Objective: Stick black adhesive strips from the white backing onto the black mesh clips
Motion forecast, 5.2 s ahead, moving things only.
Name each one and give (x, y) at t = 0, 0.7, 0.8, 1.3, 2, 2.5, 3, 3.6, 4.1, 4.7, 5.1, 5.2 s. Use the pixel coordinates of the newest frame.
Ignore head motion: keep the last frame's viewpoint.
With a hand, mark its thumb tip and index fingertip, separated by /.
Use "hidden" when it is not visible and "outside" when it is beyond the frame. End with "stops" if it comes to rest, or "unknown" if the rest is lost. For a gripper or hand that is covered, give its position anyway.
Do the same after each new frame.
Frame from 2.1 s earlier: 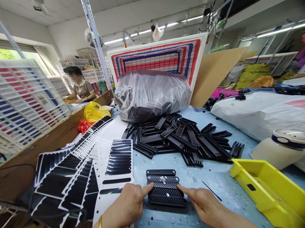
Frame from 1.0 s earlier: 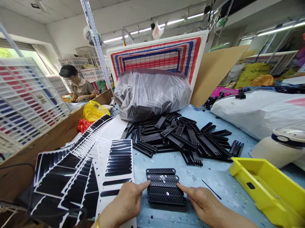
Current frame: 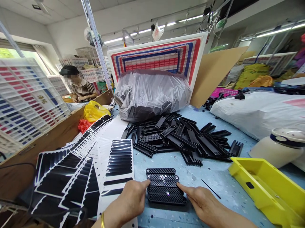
left hand: (142, 192)/(151, 183) (140, 191)/(151, 180) (140, 192)/(150, 181) (136, 194)/(148, 185) (143, 188)/(153, 183) (142, 190)/(151, 182) (136, 200)/(148, 182) (143, 183)/(152, 176) (158, 180)/(161, 184) (155, 182)/(159, 184) (154, 193)/(161, 194) (157, 198)/(165, 199)
right hand: (188, 194)/(172, 185) (188, 195)/(173, 185) (188, 194)/(173, 185) (187, 195)/(172, 185) (187, 195)/(172, 185) (187, 196)/(172, 186) (187, 197)/(172, 186) (183, 190)/(173, 192) (170, 178)/(166, 181) (180, 186)/(176, 192) (181, 193)/(174, 193) (183, 193)/(174, 189)

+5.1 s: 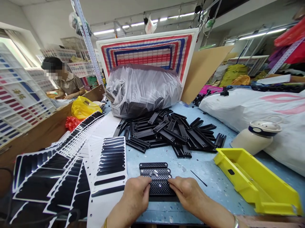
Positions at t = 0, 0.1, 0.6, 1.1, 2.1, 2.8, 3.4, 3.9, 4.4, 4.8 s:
small white ring: (160, 185) (159, 186) hidden hidden hidden hidden hidden hidden hidden (142, 186)
left hand: (147, 186)/(154, 187) (150, 191)/(158, 191) (148, 200)/(160, 189) (148, 201)/(160, 192) (146, 200)/(159, 193) (131, 200)/(146, 183) (131, 201)/(143, 186) (147, 176)/(147, 180) (147, 176)/(148, 184) (143, 194)/(147, 201)
right hand: (173, 184)/(166, 184) (174, 184)/(165, 181) (187, 196)/(168, 185) (191, 201)/(171, 183) (195, 205)/(171, 185) (195, 203)/(170, 184) (191, 203)/(170, 184) (164, 174)/(163, 180) (163, 174)/(160, 179) (174, 190)/(173, 200)

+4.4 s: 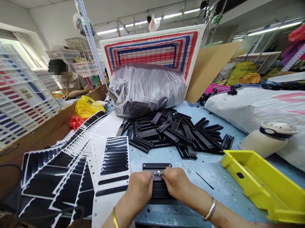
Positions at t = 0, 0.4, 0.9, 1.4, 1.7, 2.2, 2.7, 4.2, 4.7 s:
left hand: (150, 177)/(152, 185) (146, 195)/(150, 203) (146, 196)/(152, 193) (142, 206)/(151, 193) (140, 208)/(149, 194) (140, 208)/(150, 192) (140, 209)/(149, 192) (138, 206)/(148, 192) (139, 211)/(147, 191)
right hand: (166, 175)/(163, 180) (179, 192)/(178, 203) (189, 203)/(175, 193) (204, 221)/(176, 196) (202, 222)/(174, 195) (206, 216)/(178, 194) (196, 205)/(180, 196) (210, 214)/(180, 197) (206, 213)/(178, 194)

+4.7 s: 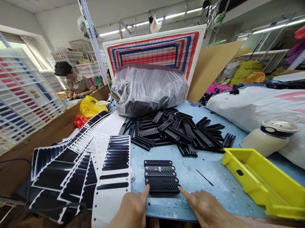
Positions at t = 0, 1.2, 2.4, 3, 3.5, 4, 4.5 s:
right hand: (205, 207)/(178, 189) (203, 208)/(178, 188) (200, 208)/(177, 187) (202, 208)/(176, 187) (202, 207)/(178, 189) (201, 206)/(180, 190) (194, 203)/(178, 188)

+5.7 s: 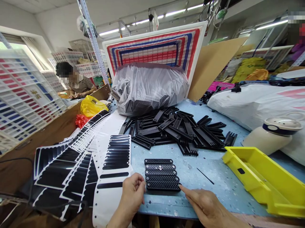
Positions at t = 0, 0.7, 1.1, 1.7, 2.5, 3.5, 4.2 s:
left hand: (147, 183)/(145, 186) (150, 187)/(150, 187) (150, 180)/(146, 185) (152, 182)/(146, 182) (151, 179)/(145, 180) (145, 186)/(148, 180) (154, 169)/(157, 173)
right hand: (192, 196)/(178, 186) (193, 196)/(177, 186) (192, 196)/(177, 186) (192, 195)/(177, 186) (192, 196)/(177, 186) (163, 168)/(161, 173) (164, 166)/(159, 169)

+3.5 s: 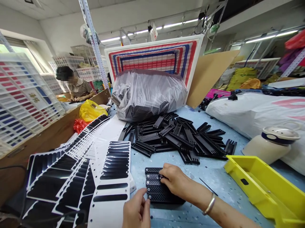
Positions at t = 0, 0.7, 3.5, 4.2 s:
black adhesive strip: (111, 198) (111, 198) (111, 198) (107, 207)
left hand: (146, 198)/(149, 191) (155, 179)/(158, 183) (104, 205)/(102, 212) (107, 207)/(108, 216)

